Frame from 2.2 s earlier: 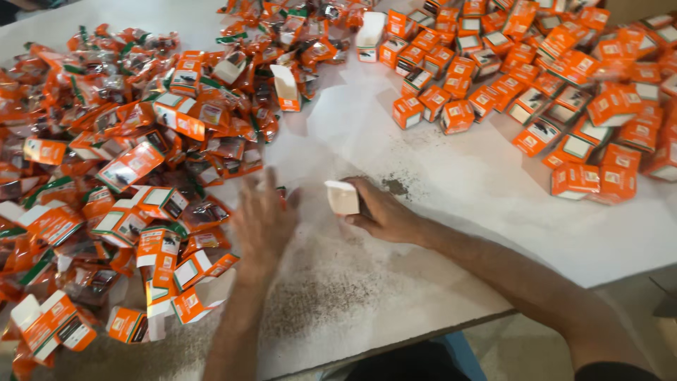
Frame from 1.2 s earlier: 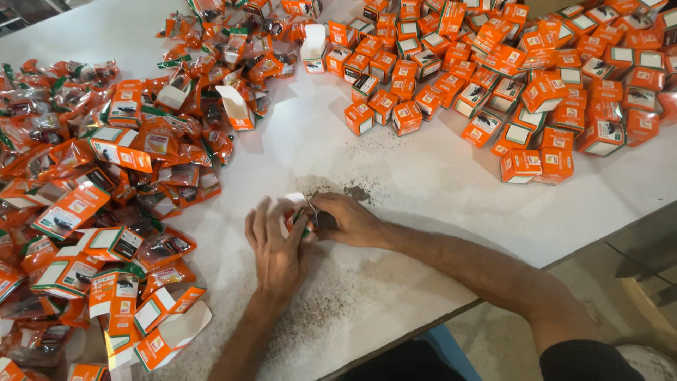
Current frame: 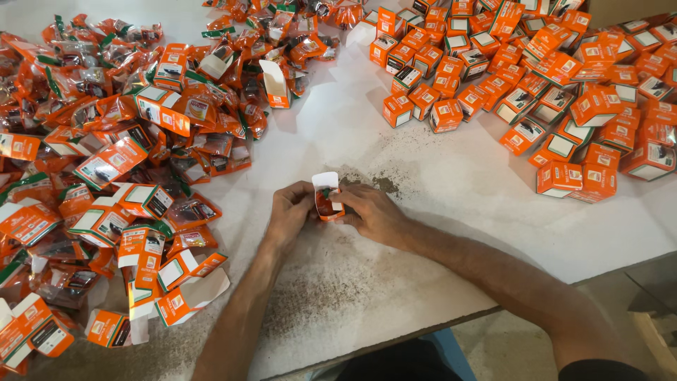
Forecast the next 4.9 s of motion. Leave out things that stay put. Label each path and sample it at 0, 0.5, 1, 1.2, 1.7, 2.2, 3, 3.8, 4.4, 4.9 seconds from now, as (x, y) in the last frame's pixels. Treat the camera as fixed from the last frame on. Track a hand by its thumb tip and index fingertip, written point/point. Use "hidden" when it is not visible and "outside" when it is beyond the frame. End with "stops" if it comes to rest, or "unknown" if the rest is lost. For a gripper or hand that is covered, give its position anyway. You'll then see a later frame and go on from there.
small orange carton: (329, 199) (336, 204) (338, 201) (337, 203) (410, 133) stops
small orange carton: (275, 85) (275, 85) (275, 85) (275, 85) (276, 79) (370, 145) (345, 181) (334, 196) (329, 198) (329, 199)
orange and green plastic packet: hidden hidden hidden hidden hidden hidden (305, 172) (336, 200) (326, 200) hidden
left hand: (316, 195)/(324, 196) (323, 204)/(333, 185) (336, 220)/(332, 208) (335, 230)/(332, 216) (288, 115)/(282, 82) (305, 77)/(307, 55) (314, 186)/(304, 176) (328, 202)/(327, 195) (314, 204)/(323, 193) (324, 198)/(325, 187)
right hand: (340, 222)/(332, 199) (340, 221)/(342, 194) (338, 217)/(349, 192) (341, 222)/(337, 185) (362, 183)/(382, 134) (362, 172)/(373, 144) (340, 213)/(339, 179) (337, 225)/(332, 189) (340, 218)/(332, 198) (338, 219)/(335, 195)

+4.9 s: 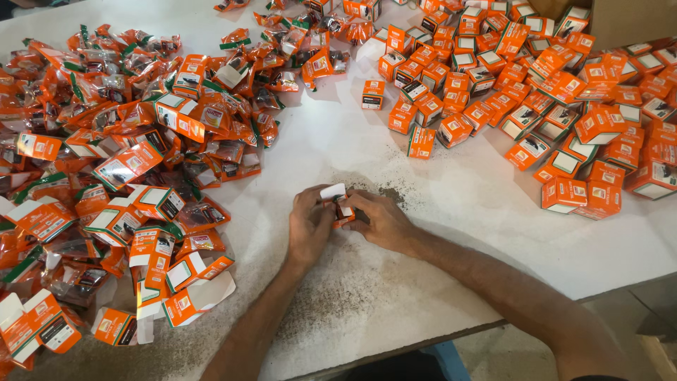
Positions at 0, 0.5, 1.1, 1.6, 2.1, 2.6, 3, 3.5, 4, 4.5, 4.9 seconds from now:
small orange carton: (195, 301) (195, 301) (195, 301) (195, 301) (195, 301) (195, 301) (215, 262) (326, 185) (341, 171) (367, 170) (365, 170)
small orange carton: (195, 270) (195, 270) (195, 270) (195, 270) (195, 270) (195, 270) (205, 239) (378, 153) stops
small orange carton: (115, 327) (115, 327) (115, 327) (115, 327) (115, 327) (115, 327) (206, 243) (275, 179) (288, 177) stops
small orange carton: (150, 252) (150, 252) (150, 252) (150, 252) (150, 252) (150, 252) (168, 223) (232, 150) (242, 165) stops
orange and green plastic packet: (201, 215) (201, 215) (201, 215) (201, 215) (201, 215) (201, 215) (201, 215) (201, 215) (201, 215) (201, 215) (329, 130)
left hand: (332, 205)/(333, 194) (341, 216)/(340, 208) (344, 229)/(344, 215) (330, 232)/(334, 215) (333, 227)/(332, 213) (263, 308)/(241, 286) (226, 278)/(135, 254) (291, 194)/(224, 154) (327, 209)/(340, 176) (362, 183)/(351, 164) (341, 138)/(342, 117)
right hand: (346, 227)/(343, 203) (348, 225)/(354, 197) (345, 228)/(345, 192) (347, 229)/(340, 214) (341, 228)/(337, 213) (411, 150)/(420, 123) (340, 221)/(337, 181) (339, 235)/(336, 185) (372, 198)/(350, 179) (365, 197)/(375, 156) (369, 187)/(376, 164)

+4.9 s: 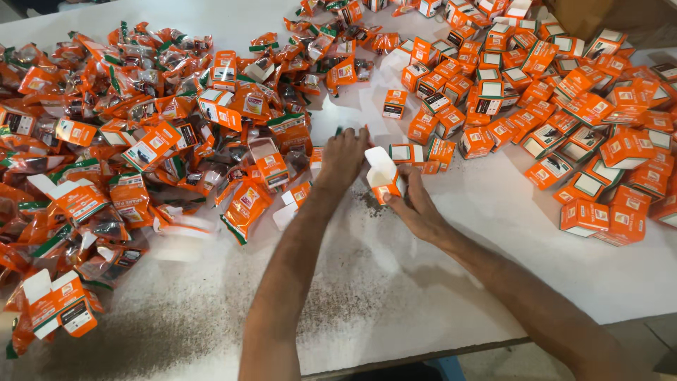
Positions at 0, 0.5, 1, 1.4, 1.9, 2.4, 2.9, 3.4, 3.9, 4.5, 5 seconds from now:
small orange carton: (383, 178) (365, 211) (359, 215) (356, 215) (358, 217) (361, 220) (359, 212) hidden hidden hidden hidden
small orange carton: (410, 157) (410, 157) (410, 157) (410, 157) (410, 157) (410, 157) (410, 157) (403, 162) (373, 198) (350, 226) (350, 221)
small orange carton: (317, 160) (317, 160) (317, 160) (317, 160) (317, 160) (317, 160) (317, 160) (317, 160) (314, 169) (350, 161) (350, 161)
small orange carton: (294, 201) (294, 201) (294, 201) (294, 201) (294, 201) (294, 201) (294, 201) (294, 201) (276, 199) (293, 201) (293, 201)
orange and green plastic packet: (350, 135) (346, 208) (359, 220) (358, 219) hidden hidden hidden hidden hidden hidden hidden
orange and green plastic packet: (244, 206) (244, 206) (244, 206) (244, 206) (244, 206) (244, 206) (244, 206) (244, 206) (244, 206) (244, 200) (351, 243)
left hand: (362, 144)/(364, 124) (337, 218)/(338, 205) (359, 232)/(361, 215) (358, 215)/(355, 210) (354, 216)/(353, 213) (359, 234)/(359, 217) (356, 235)/(359, 218) (398, 171)/(390, 144) (326, 194)/(323, 162) (253, 217)/(241, 190) (349, 248)/(351, 224)
right hand: (386, 195)/(395, 173) (365, 235)/(366, 206) (361, 245)/(362, 217) (362, 239)/(370, 198) (368, 241)/(359, 216) (366, 236)/(375, 208) (368, 235)/(364, 222) (407, 184)/(407, 176) (368, 221)/(378, 193) (361, 243)/(358, 209) (366, 249)/(352, 215)

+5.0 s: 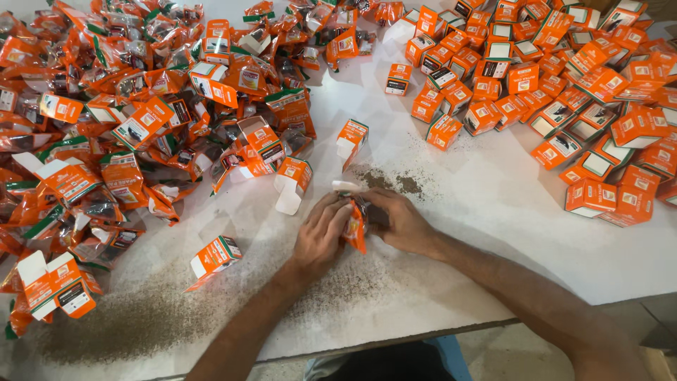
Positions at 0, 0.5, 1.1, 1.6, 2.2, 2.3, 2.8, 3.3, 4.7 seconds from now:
small orange carton: (351, 141) (351, 141) (351, 141) (351, 141) (351, 141) (351, 141) (351, 141) (358, 135) (365, 195)
orange and green plastic packet: (352, 224) (347, 205) (344, 209) hidden hidden hidden hidden hidden hidden
left hand: (350, 229)/(352, 205) (346, 209)/(344, 203) (344, 204)/(346, 198) (344, 212)/(346, 199) (351, 224)/(348, 201) (350, 231)/(351, 207) (350, 234)/(350, 217) (364, 150)/(353, 118) (346, 218)/(351, 212)
right hand: (367, 230)/(353, 195) (358, 231)/(354, 194) (357, 230)/(360, 194) (371, 235)/(353, 200) (361, 226)/(363, 203) (361, 225)/(366, 202) (362, 225)/(358, 218) (402, 164)/(401, 147) (361, 223)/(363, 198)

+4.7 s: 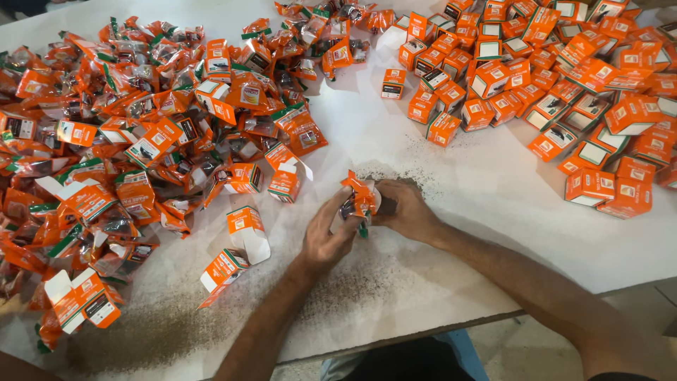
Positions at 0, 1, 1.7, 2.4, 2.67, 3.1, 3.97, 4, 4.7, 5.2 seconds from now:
small orange carton: (367, 198) (358, 189) (356, 191) (358, 194) (359, 193) (367, 200) (365, 203) (366, 201) (422, 125) (422, 125)
small orange carton: hidden hidden hidden hidden hidden hidden (274, 191) (274, 191) (382, 175) (363, 195)
orange and green plastic packet: (299, 128) (299, 128) (299, 128) (299, 128) (299, 128) (299, 128) (299, 128) (299, 128) (299, 128) (320, 123)
left hand: (350, 221)/(354, 215) (355, 188)/(339, 173) (357, 186)/(361, 185) (346, 187)/(359, 190) (359, 188)/(363, 188) (360, 191)/(361, 174) (347, 218)/(349, 199) (341, 216)/(343, 196) (350, 177)/(343, 164) (321, 135)/(319, 122)
right hand: (365, 225)/(366, 201) (360, 220)/(362, 191) (362, 219)/(358, 186) (368, 214)/(363, 191) (367, 215)/(367, 184) (367, 215)/(371, 192) (374, 216)/(362, 188) (375, 215)/(363, 188) (369, 198)/(375, 174) (368, 217)/(365, 185)

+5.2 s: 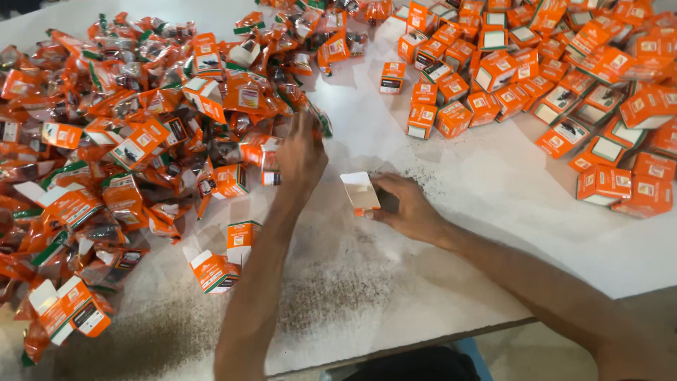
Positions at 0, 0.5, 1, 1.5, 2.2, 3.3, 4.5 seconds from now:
small orange carton: (361, 196) (357, 193) (357, 195) (354, 196) (358, 204) (420, 129) (490, 143)
orange and green plastic packet: (312, 121) (360, 206) (360, 199) (350, 198) hidden hidden hidden
left hand: (317, 133)/(315, 119) (352, 217)/(359, 193) (357, 200)/(337, 177) (354, 205)/(356, 188) (362, 222)/(359, 202) (353, 202)/(347, 181) (302, 119)/(296, 105)
right hand: (366, 218)/(363, 185) (367, 223)/(364, 190) (364, 225)/(358, 188) (372, 219)/(361, 192) (368, 213)/(376, 189) (412, 159)/(431, 126) (382, 193)/(393, 157)

